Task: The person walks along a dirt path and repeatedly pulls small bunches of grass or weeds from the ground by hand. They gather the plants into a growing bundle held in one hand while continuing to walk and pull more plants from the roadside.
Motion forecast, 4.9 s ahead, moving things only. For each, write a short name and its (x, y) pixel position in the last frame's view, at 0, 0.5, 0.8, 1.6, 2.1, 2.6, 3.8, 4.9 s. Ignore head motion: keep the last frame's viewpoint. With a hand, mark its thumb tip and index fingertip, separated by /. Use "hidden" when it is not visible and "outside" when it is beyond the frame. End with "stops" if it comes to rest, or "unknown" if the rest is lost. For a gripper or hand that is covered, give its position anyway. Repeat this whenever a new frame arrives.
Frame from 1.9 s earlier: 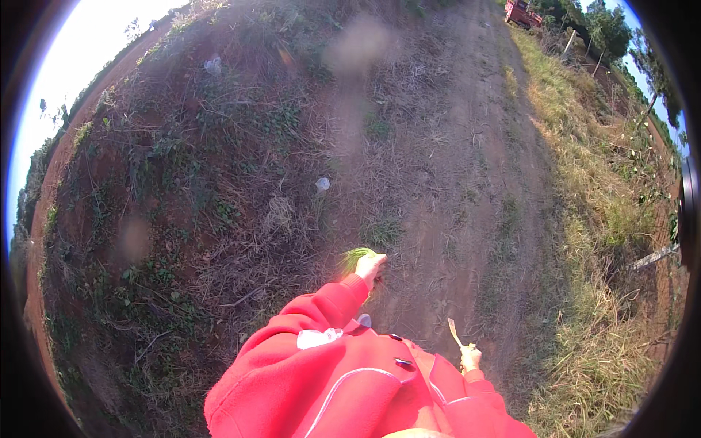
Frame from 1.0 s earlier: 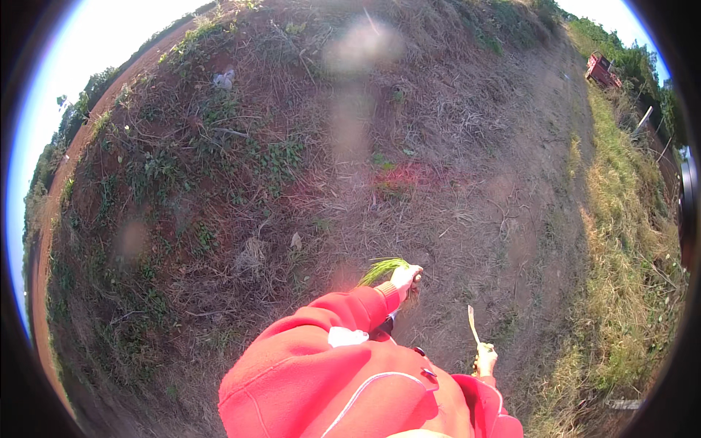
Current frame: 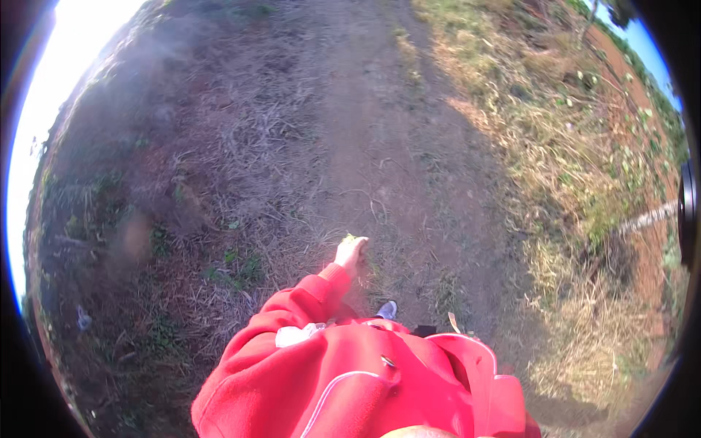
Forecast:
bundle of green grass: (353, 241) (288, 179) (263, 165) (266, 111) (255, 96) (253, 58) (247, 32) (288, 0)
narrow metal weeding tool with green-yellow handle: (455, 324) hidden hidden (273, 81) (263, 63) (284, 25) (293, 23) outside
clear plastic bag: (298, 334) (298, 334) (298, 334) (330, 150) (326, 125) (302, 97) (300, 73) (296, 29)
left hand: (365, 239)/(362, 243) (313, 156)/(316, 159) (287, 136)/(291, 138) (278, 88)/(280, 88) (262, 78)/(264, 77) (267, 46)/(269, 47) (265, 27)/(267, 28) outside
right hand: (458, 330)/(461, 336) (427, 194)/(430, 198) (410, 155)/(413, 157) (303, 67)/(296, 72) (289, 51)/(289, 53) (299, 25)/(299, 26) (300, 24)/(300, 25) outside

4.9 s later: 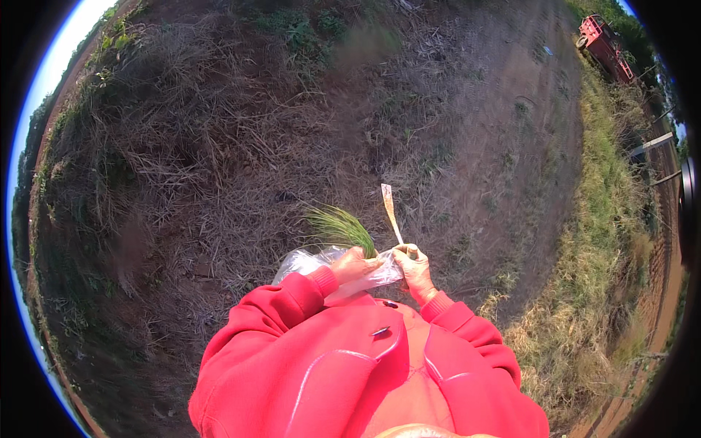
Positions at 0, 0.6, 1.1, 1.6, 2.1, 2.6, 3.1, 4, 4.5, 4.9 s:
bundle of green grass: (346, 230) (422, 134) (429, 71) (431, 45) (460, 32) outside outside (420, 22) (419, 51) (420, 55)
narrow metal weeding tool with green-yellow handle: (395, 227) (445, 166) (441, 121) (400, 99) (438, 56) (453, 70) (440, 47) (475, 62) stops
clear plastic bag: (334, 273) (429, 181) (447, 107) (448, 60) (447, 27) stops
left hand: (382, 263)/(378, 265) (457, 156)/(454, 162) (451, 83)/(453, 89) (450, 48)/(452, 53) (475, 32)/(478, 36) outside outside (428, 19)/(432, 22) (427, 46)/(431, 48) (427, 50)/(431, 52)
right hand: (394, 254)/(395, 250) (471, 157)/(468, 153) (478, 85)/(476, 86) (498, 24)/(497, 26) (487, 18)/(482, 14) (476, 13)/(476, 15) outside (418, 17)/(417, 23) (382, 38)/(382, 43) (378, 45)/(378, 47)

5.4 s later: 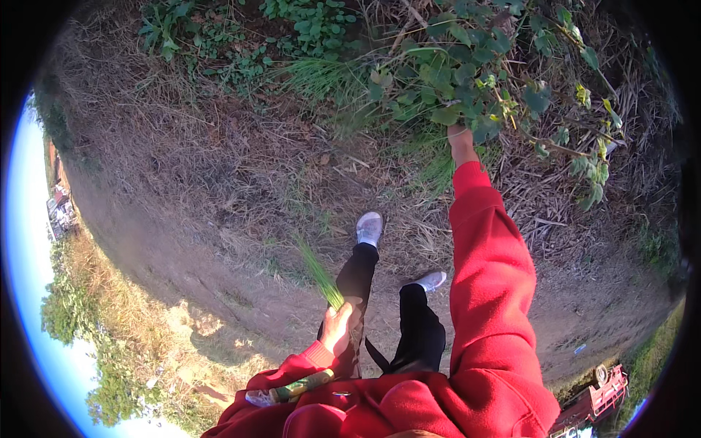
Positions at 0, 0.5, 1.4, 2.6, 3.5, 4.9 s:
bundle of green grass: (326, 285) (365, 308) (513, 397) (572, 427) (566, 431) (581, 420)
tuft of green grass: (436, 155) (486, 246) (574, 433) outside hidden hidden
left hand: (352, 303)/(358, 304) (391, 323)/(394, 324) (527, 404)/(524, 394) (561, 437)/(562, 433) outside/(554, 437) (572, 425)/(570, 425)
right hand: (445, 122)/(448, 121) (471, 197)/(466, 198) (586, 367)/(586, 371) (556, 436)/(555, 437) outside/(557, 437) (569, 429)/(571, 423)

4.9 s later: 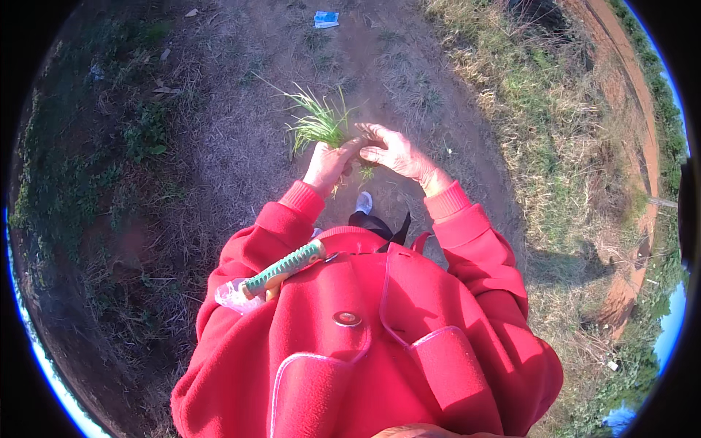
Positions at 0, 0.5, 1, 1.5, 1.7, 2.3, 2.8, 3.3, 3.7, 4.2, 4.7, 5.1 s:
bundle of green grass: (325, 128) (313, 88) (259, 54) (244, 28) (249, 13) (209, 23) (184, 22) outside outside outside outside outside
left hand: (357, 141)/(363, 140) (338, 91)/(341, 98) (280, 53)/(287, 55) (262, 25)/(268, 27) (266, 7)/(273, 9) (223, 6)/(229, 6) (195, 8)/(201, 7) outside outside outside outside outside
right hand: (366, 148)/(357, 132) (364, 101)/(355, 94) (313, 40)/(299, 53) (265, 29)/(265, 34) (276, 13)/(273, 18) outside/(239, 4) outside/(208, 4) outside outside outside outside outside

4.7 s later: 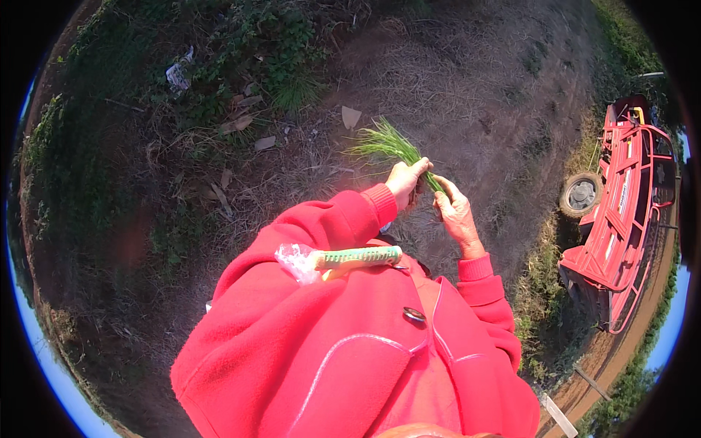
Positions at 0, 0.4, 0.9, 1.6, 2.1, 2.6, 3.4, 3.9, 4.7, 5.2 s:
bundle of green grass: (401, 150) (397, 101) (392, 44) (359, 84) (349, 123) (375, 122) (376, 116) (375, 118) (304, 75) (374, 10)
tuft of green grass: (296, 91) (296, 91) (296, 91) (296, 91) (296, 91) (296, 91) (308, 99) (297, 102) (309, 33) hidden
left hand: (424, 160)/(429, 169) (418, 98)/(420, 100) (402, 39)/(405, 39) (362, 75)/(364, 78) (356, 111)/(360, 112) (379, 107)/(383, 108) (378, 103)/(382, 102) (375, 109)/(380, 108) (314, 64)/(321, 64) (399, 3)/(396, 8)
right hand: (437, 193)/(434, 179) (458, 147)/(451, 146) (458, 81)/(456, 79) (396, 62)/(390, 56) (328, 67)/(306, 58) (303, 94)/(281, 97) (304, 93)/(302, 97) (305, 96)/(301, 96) (324, 39)/(328, 42) (411, 20)/(411, 28)

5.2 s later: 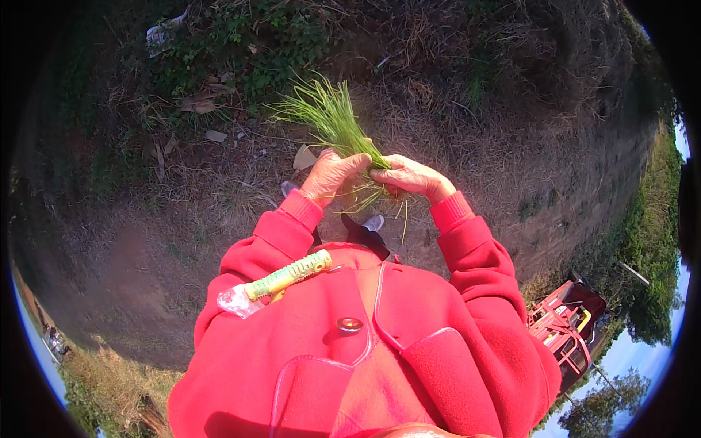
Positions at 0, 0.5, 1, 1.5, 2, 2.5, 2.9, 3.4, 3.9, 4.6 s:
bundle of green grass: (340, 131) (469, 191) (498, 199) (478, 169) (515, 181) (532, 161) (531, 132) (520, 99) (484, 140) (471, 141)
left hand: (367, 155)/(369, 146) (465, 215)/(462, 212) (492, 220)/(486, 220) (478, 194)/(472, 196) (512, 202)/(510, 202) (539, 177)/(533, 180) (542, 146)/(535, 149) (528, 112)/(528, 116) (497, 150)/(495, 149) (484, 147)/(481, 147)
right hand: (373, 176)/(370, 179) (490, 236)/(481, 218) (485, 233)/(484, 220) (483, 215)/(456, 206) (529, 218)/(514, 197) (529, 200)/(520, 200) (531, 157)/(531, 142) (522, 120)/(518, 118) (482, 95)/(481, 92) (467, 81)/(469, 72)

